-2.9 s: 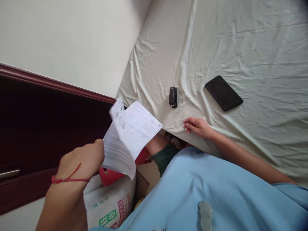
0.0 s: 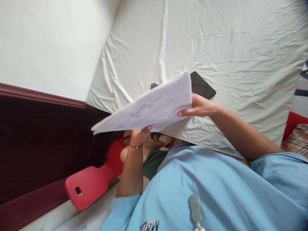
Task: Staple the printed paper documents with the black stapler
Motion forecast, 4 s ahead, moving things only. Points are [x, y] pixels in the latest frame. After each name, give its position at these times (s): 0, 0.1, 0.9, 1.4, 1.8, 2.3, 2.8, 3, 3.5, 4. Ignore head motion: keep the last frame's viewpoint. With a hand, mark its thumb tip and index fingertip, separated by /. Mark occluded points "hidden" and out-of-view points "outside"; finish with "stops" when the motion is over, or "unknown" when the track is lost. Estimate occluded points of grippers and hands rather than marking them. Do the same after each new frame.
stack of printed paper documents: [152, 109] [153, 111] [170, 117] [171, 122] [177, 125] [177, 126] [178, 126] stops
right hand: [180, 116]/[173, 112] [178, 116]/[171, 111] [183, 113]/[179, 113] [180, 113]/[178, 116] [183, 108]/[180, 111] [183, 110]/[179, 113] [182, 108]/[180, 111] [183, 106]/[181, 109] [186, 106]/[183, 109] [174, 101]/[162, 92]

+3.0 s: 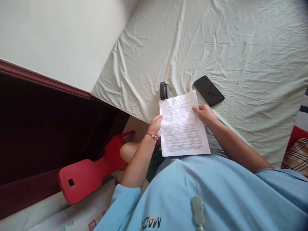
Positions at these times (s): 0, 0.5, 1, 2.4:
right hand: [191, 107]/[188, 110] [193, 107]/[191, 110] [183, 101]/[172, 91] [204, 97]/[218, 79]

